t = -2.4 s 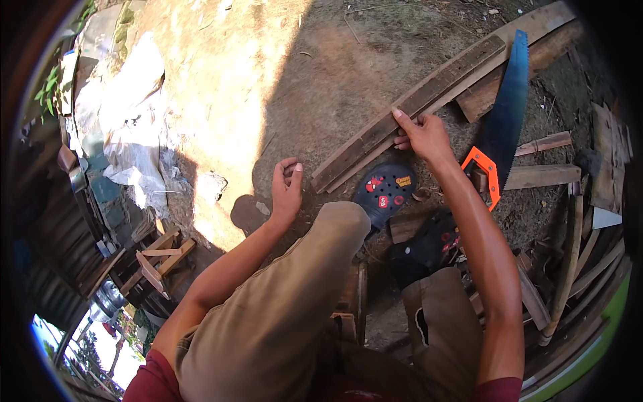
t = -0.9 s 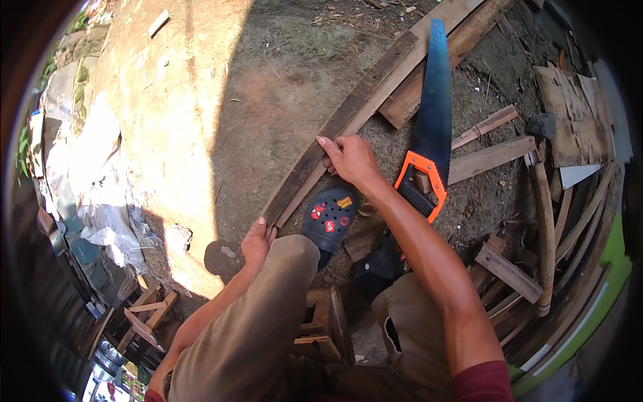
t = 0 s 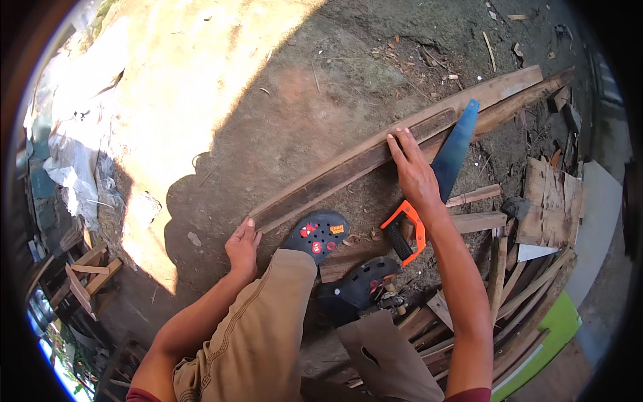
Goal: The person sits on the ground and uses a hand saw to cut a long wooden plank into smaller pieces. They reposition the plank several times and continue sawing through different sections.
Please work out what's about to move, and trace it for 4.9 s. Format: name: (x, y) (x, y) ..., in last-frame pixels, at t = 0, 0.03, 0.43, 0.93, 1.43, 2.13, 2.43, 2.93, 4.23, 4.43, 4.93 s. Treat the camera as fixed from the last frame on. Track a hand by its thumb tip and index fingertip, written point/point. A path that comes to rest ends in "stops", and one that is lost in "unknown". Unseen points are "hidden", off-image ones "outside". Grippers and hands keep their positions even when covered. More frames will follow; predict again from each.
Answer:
short dark wooden slat: (354, 168) (356, 167) (350, 161) (351, 161) (351, 158) (353, 162) (353, 162) (354, 163) (352, 164) (352, 162) (362, 151)
left hand: (249, 220)/(250, 217) (249, 220)/(251, 217) (247, 217)/(248, 214) (250, 220)/(246, 214) (249, 218)/(244, 211) (250, 220)/(246, 213) (250, 222)/(246, 214) (254, 225)/(249, 217) (260, 224)/(256, 220) (259, 224)/(258, 220) (352, 176)/(347, 141)

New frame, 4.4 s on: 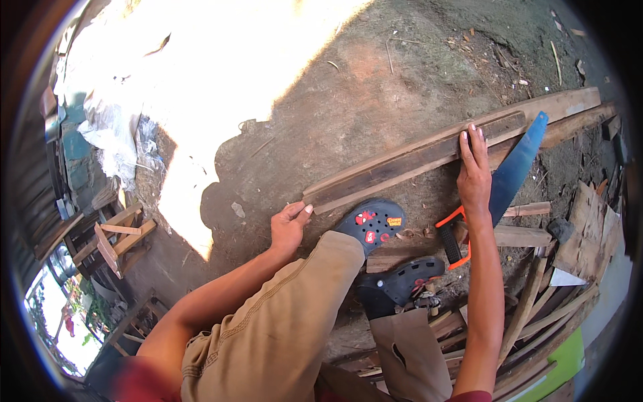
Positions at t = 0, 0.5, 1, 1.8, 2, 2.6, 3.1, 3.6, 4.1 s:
hand saw with orange handle: (501, 188) (501, 188) (496, 190) (547, 243) (547, 231) (544, 198) (552, 190) (556, 167) (572, 195)
short dark wooden slat: (417, 158) (430, 148) (433, 149) (434, 148) (427, 148) stops
left hand: (310, 207)/(308, 202) (416, 173)/(417, 135) (420, 167)/(419, 135) (441, 146)/(429, 123) (460, 133)/(450, 120) (462, 137)/(462, 128) (462, 137)/(460, 124) (463, 137)/(461, 126) (462, 138)/(455, 125)
right hand: (469, 155)/(462, 130) (469, 162)/(463, 135) (442, 248)/(453, 232) (532, 322)/(522, 315) (559, 322)/(546, 315) (571, 238)/(569, 252) (584, 222)/(581, 223) (598, 169)/(605, 188) unknown

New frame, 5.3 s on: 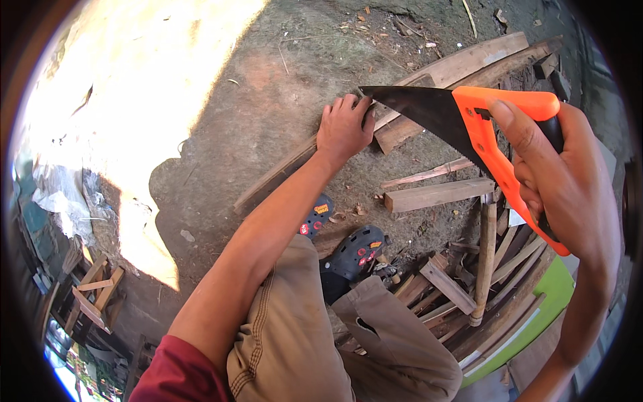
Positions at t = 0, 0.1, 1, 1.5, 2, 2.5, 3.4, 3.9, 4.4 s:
hand saw with orange handle: (457, 126) (456, 128) (461, 126) (467, 134) (466, 135) (453, 123) (492, 231) (469, 239) (433, 203)
short dark wooden slat: (338, 139) (339, 139) (337, 136) (343, 137) (340, 138) (335, 137) (367, 163) (415, 194) (415, 194)
long light-brown wooden plank: (387, 113) (387, 113) (387, 113) (387, 113) (387, 113) (387, 113) (387, 113) (396, 103) (409, 90)
left hand: (371, 115)/(369, 101) (369, 115)/(368, 101) (367, 115)/(367, 101) (371, 114)/(370, 101) (369, 114)/(369, 98) (368, 114)/(367, 98) (389, 164)/(382, 141) (354, 146)/(333, 115) (347, 142)/(327, 117)
right hand: (494, 105)/(519, 122) (491, 106)/(515, 121) (496, 117)/(519, 132) (497, 121)/(522, 132) (496, 128)/(516, 138) (483, 112)/(510, 135) (482, 293)/(471, 299) (445, 271)/(434, 272) (409, 248)/(416, 240)

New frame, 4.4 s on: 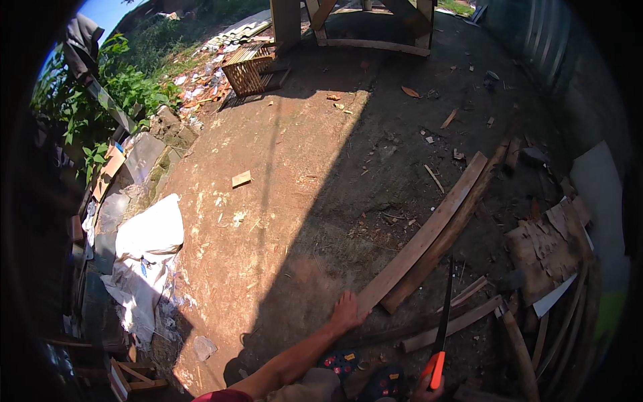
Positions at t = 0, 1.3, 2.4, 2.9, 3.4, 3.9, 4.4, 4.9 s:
hand saw with orange handle: (441, 337) (441, 331) (389, 319) (387, 316) (369, 318) (366, 322) (363, 317) (371, 320)
long light-brown wooden plank: (402, 263) (382, 240) (393, 254) (386, 260) (381, 266) (379, 268) stops
left hand: (369, 312)/(354, 297) (343, 284)/(330, 267) (332, 314)/(327, 293) (340, 289)/(339, 286) (343, 294)/(336, 289) (344, 297)/(337, 294) (348, 297)/(332, 297) (348, 297)/(331, 297)
right hand: (426, 375)/(434, 370) (426, 384)/(428, 382) (392, 366)/(397, 365) (392, 363)/(392, 360) (378, 351)/(383, 355) (381, 358)/(386, 359) (381, 355)/(387, 358) (388, 356)/(392, 358)

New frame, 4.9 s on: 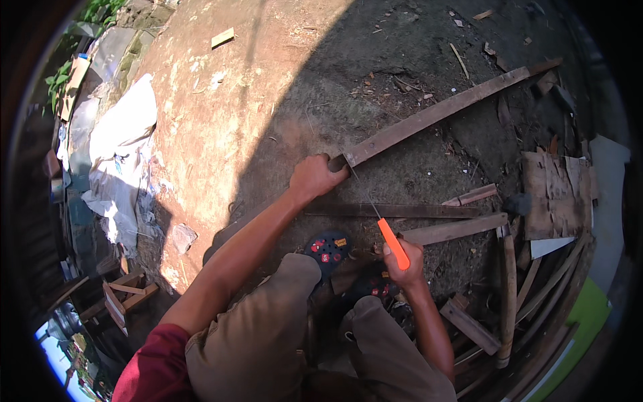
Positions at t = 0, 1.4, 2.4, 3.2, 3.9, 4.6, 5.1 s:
hand saw with orange handle: (372, 202) (363, 166) (348, 184) (375, 212) (332, 166) (378, 211) (374, 213)
left hand: (344, 169)/(323, 168) (342, 179)/(327, 166) (347, 181)/(334, 170) (348, 181)/(334, 172) (348, 175)/(336, 167) (340, 181)/(332, 173) (344, 177)/(330, 170)
right hand: (387, 252)/(390, 255) (389, 210)/(396, 218) (396, 254)/(396, 255) (412, 280)/(412, 280) (383, 227)/(383, 229) (413, 284)/(413, 283) (408, 284)/(408, 281)

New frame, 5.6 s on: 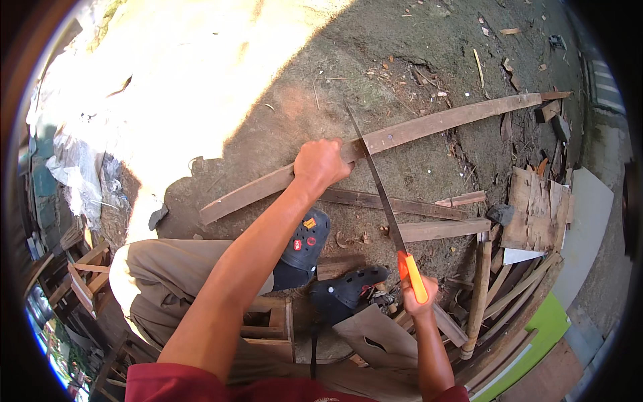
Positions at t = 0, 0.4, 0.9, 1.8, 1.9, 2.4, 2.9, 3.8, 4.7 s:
hand saw with orange handle: (387, 206) (387, 209) (390, 205) (465, 238) (444, 243) (445, 239) (445, 239) (445, 239) hidden
long light-brown wooden plank: (384, 139) (383, 133) (386, 135) (404, 121) (403, 119) (403, 120) (408, 133) (594, 247) hidden
left hand: (347, 163)/(332, 151) (337, 161)/(331, 150) (347, 159)/(332, 149) (344, 155)/(326, 134) (345, 154)/(326, 134) (345, 158)/(326, 139) (343, 170)/(330, 151) (428, 253)/(425, 178) unknown
right hand: (402, 272)/(401, 270) (401, 273)/(401, 273) (406, 276)/(405, 275) (431, 271)/(435, 278) (409, 268)/(414, 272) (447, 131)/(446, 146) (442, 109)/(455, 120) unknown

